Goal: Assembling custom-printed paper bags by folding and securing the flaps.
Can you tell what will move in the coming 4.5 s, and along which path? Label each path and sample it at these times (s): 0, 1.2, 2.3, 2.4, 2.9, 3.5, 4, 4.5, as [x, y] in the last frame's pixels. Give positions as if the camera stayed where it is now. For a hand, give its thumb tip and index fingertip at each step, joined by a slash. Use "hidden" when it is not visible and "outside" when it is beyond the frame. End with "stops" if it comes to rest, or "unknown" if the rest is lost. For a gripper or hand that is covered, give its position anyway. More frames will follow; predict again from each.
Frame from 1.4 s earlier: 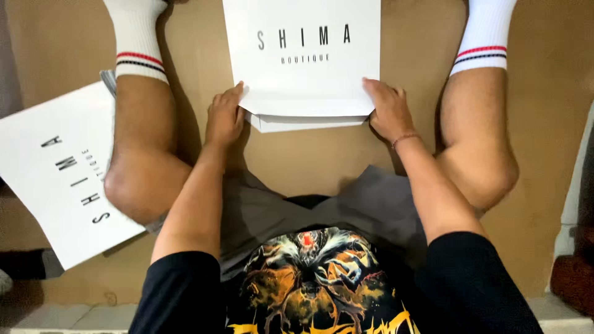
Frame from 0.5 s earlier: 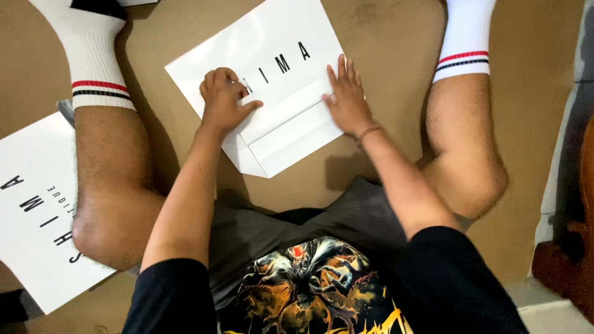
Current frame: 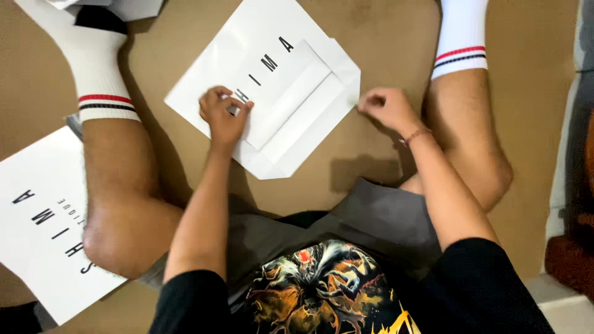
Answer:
white SHIMA paper bag: [264, 85] [271, 91] [272, 81] [274, 81] [272, 80] [274, 70] [275, 71] [270, 66]
small pale green creasing tool: [355, 102] [357, 85] [389, 83] stops
left hand: [251, 104]/[243, 110] [284, 142]/[257, 97] [244, 175]/[221, 145] [239, 178]/[221, 147] [240, 170]/[222, 144] [240, 128]/[234, 108] [252, 126]/[224, 117] [262, 124]/[227, 99]
right hand: [361, 106]/[361, 105] [361, 91]/[361, 81] [337, 143]/[347, 119] [338, 140]/[344, 121] [338, 133]/[345, 120] [306, 122]/[304, 117] [295, 121]/[314, 103] [259, 127]/[269, 91]

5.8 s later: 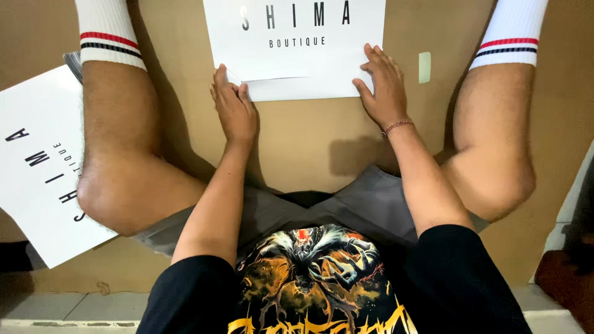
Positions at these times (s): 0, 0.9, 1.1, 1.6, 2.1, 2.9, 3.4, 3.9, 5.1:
white SHIMA paper bag: [296, 32] [294, 28] [293, 21] outside outside hidden hidden hidden hidden
white SHIMA paper bag: [43, 165] [43, 165] [43, 165] [43, 165] [54, 162] [8, 168] [264, 83] [265, 97] [260, 82]
left hand: [239, 85]/[221, 68] [289, 87]/[234, 59] [236, 74]/[208, 64] [193, 63]/[190, 54] [112, 146]/[101, 133] [37, 164]/[39, 144] [329, 106]/[325, 90] [326, 63]/[338, 41] [337, 65]/[353, 47]
right hand: [355, 78]/[361, 72] [333, 81]/[364, 50] [378, 77]/[385, 58] [478, 64]/outside [434, 28]/[442, 6] [286, 122]/[284, 109] [350, 57]/[353, 51] [351, 59]/[353, 48] [445, 89]/[433, 83]

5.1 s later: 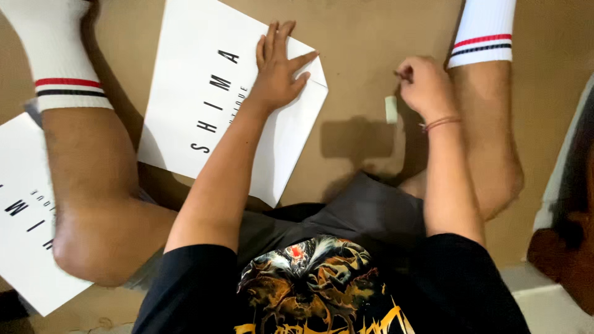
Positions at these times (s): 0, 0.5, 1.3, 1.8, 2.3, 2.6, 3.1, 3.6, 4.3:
white SHIMA paper bag: [230, 100] [234, 104] [222, 107] [223, 104] [222, 172] [223, 165] [214, 174] [254, 181] [214, 92]
small pale green creasing tool: [391, 109] [340, 77] [309, 80] [320, 83] [331, 86] stops
left hand: [305, 74]/[318, 55] [307, 83]/[306, 52] [300, 77]/[301, 71] [305, 196]/[291, 143] [234, 215]/[242, 203] [206, 223]/[200, 214] [221, 235]/[202, 210] [258, 237]/[256, 233] [287, 117]/[273, 98]
right hand: [411, 83]/[400, 79] [348, 81]/[333, 76] [307, 88]/[316, 78] [316, 190]/[336, 110] [290, 211]/[310, 196] [316, 192]/[298, 185] [304, 200]/[278, 206] [300, 234]/[295, 229] [297, 125]/[296, 125]

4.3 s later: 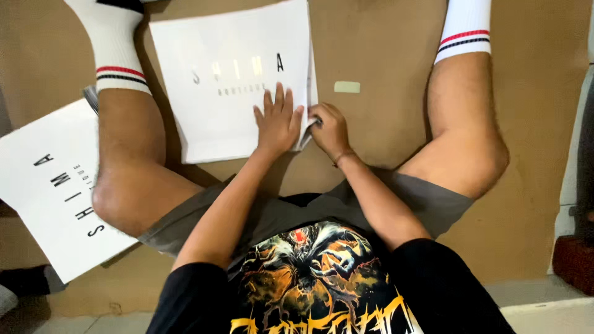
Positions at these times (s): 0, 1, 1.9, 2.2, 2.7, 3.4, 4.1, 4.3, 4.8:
white SHIMA paper bag: [237, 82] [238, 81] [243, 67] [253, 63] [258, 55] [256, 60] [241, 66] stops
small pale green creasing tool: [347, 87] [347, 87] [347, 87] [347, 87] [347, 87] [334, 103] [320, 120] [320, 120] [326, 120]
left hand: [301, 108]/[289, 93] [304, 111]/[299, 90] [310, 105]/[299, 82] [313, 95]/[308, 81] [237, 125]/[234, 113] [308, 134]/[294, 98] [305, 138]/[277, 91] [305, 131]/[277, 90] [302, 124]/[276, 87]
right hand: [310, 118]/[309, 116] [319, 115]/[320, 112] [333, 103]/[319, 95] [307, 159]/[294, 151] [307, 140]/[306, 135] [308, 129]/[316, 88] [306, 126]/[312, 117] [306, 124]/[312, 117] [318, 124]/[318, 113]

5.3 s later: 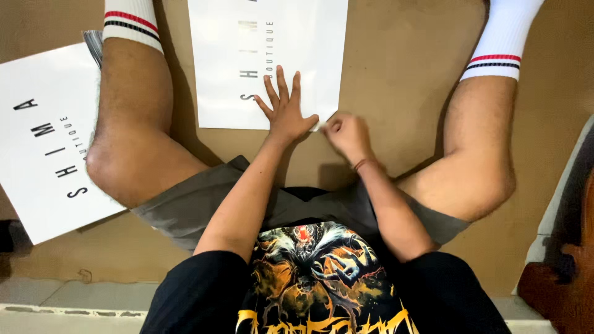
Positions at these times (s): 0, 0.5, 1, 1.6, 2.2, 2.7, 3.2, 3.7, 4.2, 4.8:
white SHIMA paper bag: [267, 48] [265, 42] [278, 53] [296, 25] [304, 27] [285, 33] [282, 58] [289, 44] [270, 47] [265, 50]
small pale green creasing tool: [325, 125] [366, 98] hidden hidden hidden hidden hidden hidden [368, 96] [368, 96]
left hand: [318, 119]/[296, 74] [309, 105]/[298, 84] [351, 152]/[346, 102] [324, 138]/[347, 113] [252, 122]/[274, 110] [225, 129]/[238, 109] [266, 147]/[273, 129] [326, 104]/[322, 65] [288, 90]/[253, 68] [324, 102]/[325, 80]
right hand: [326, 126]/[328, 128] [335, 112]/[329, 99] [396, 92]/[405, 83] [361, 128]/[360, 120] [356, 107]/[349, 111] [342, 108]/[335, 95] [330, 127]/[323, 118] [371, 77]/[370, 72] [326, 105]/[326, 101] [338, 106]/[337, 104]

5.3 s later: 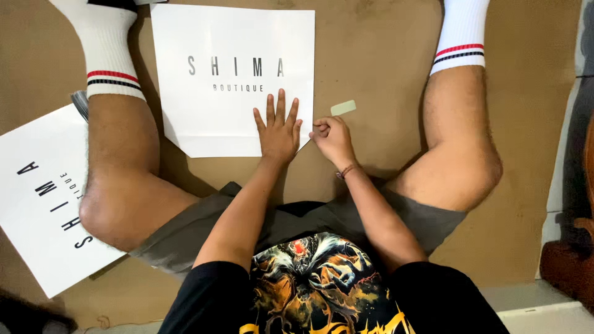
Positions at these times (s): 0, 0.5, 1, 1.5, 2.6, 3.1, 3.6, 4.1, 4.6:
white SHIMA paper bag: [236, 82] [237, 82] [237, 83] [236, 82] [252, 80] [279, 66] [278, 64] [267, 85] [271, 87]
small pale green creasing tool: [343, 108] [343, 108] [343, 108] [343, 109] [310, 166] stops
left hand: [300, 120]/[297, 100] [300, 119]/[298, 98] [299, 120]/[297, 100] [300, 123]/[296, 99] [206, 125]/[193, 109] [222, 118]/[216, 101] [255, 90]/[225, 74] [259, 97]/[239, 86] [255, 98]/[244, 97]
right hand: [312, 134]/[316, 124] [335, 112]/[330, 108] [318, 118]/[316, 117] [348, 114]/[351, 107] [319, 141]/[306, 121] [355, 106]/[344, 82] [318, 88]/[336, 69] [298, 100]/[322, 65] [323, 167]/[320, 160]

